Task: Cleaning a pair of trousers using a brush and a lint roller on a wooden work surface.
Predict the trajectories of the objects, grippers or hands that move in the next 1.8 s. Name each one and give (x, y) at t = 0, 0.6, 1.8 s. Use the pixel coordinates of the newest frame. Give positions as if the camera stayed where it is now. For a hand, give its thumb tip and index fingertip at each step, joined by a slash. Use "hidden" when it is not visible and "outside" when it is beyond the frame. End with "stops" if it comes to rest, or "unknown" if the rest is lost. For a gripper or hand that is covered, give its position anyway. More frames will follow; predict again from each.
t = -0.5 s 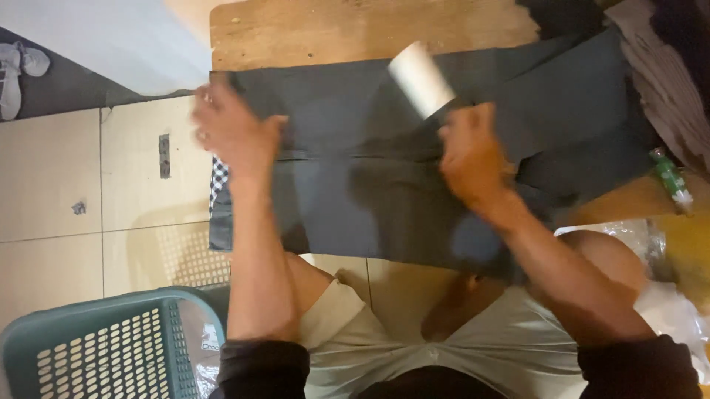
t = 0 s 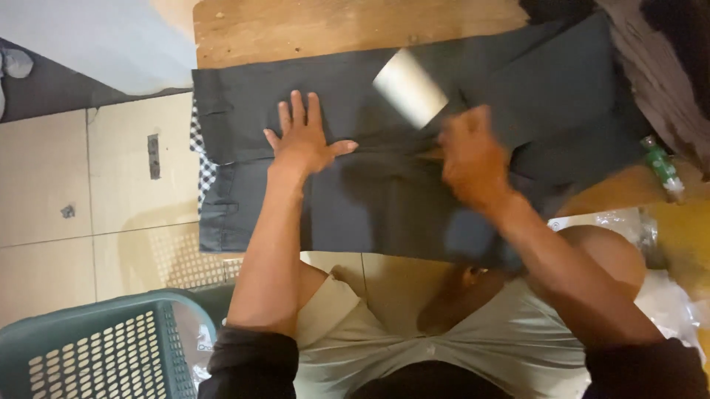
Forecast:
white lint roller with black handle: (422, 100) (405, 105) (587, 36)
dark grey trousers: (394, 153) (394, 153) (411, 145)
left hand: (353, 146)/(310, 99) (349, 148)/(296, 96) (397, 73)/(382, 66)
right hand: (446, 133)/(451, 134) (442, 132)/(443, 130) (562, 78)/(587, 77)

